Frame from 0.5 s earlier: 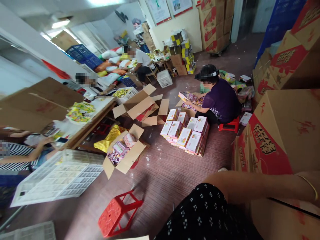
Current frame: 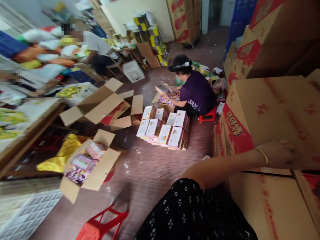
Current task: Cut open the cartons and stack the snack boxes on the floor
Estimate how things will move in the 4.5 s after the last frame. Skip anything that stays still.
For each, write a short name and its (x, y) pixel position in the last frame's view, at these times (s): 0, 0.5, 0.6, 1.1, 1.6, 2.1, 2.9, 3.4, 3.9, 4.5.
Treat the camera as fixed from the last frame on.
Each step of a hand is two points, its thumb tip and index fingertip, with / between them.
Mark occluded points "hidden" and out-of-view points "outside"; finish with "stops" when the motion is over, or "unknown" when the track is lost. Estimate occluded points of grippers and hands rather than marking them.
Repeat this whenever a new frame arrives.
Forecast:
pale green utility knife: hidden outside outside outside outside outside outside outside (315, 170) outside
left hand: (301, 166)/(296, 159) (296, 166)/(295, 164) (295, 164)/(293, 163) (310, 164)/outside outside outside outside outside outside (280, 105)/(282, 100)

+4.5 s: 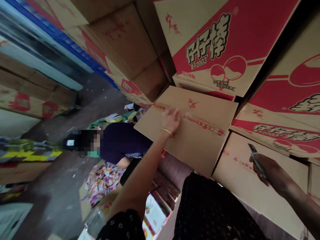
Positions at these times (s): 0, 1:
brown carton with red print: (187, 127) (134, 111)
left hand: (178, 117)/(177, 110) (142, 112)/(146, 117)
right hand: (252, 155)/(251, 164) (150, 96)/(153, 99)

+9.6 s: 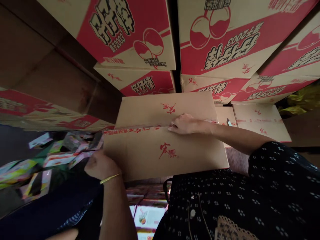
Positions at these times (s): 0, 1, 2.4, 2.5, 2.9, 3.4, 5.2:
brown carton with red print: (165, 135) (158, 130) (160, 125) (159, 126) (161, 127) (162, 121) (170, 126)

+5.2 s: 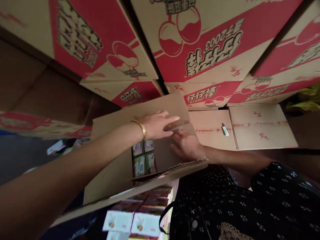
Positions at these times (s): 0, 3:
brown carton with red print: (140, 150) (160, 153)
left hand: (169, 134)/(175, 120) (153, 124)/(160, 121)

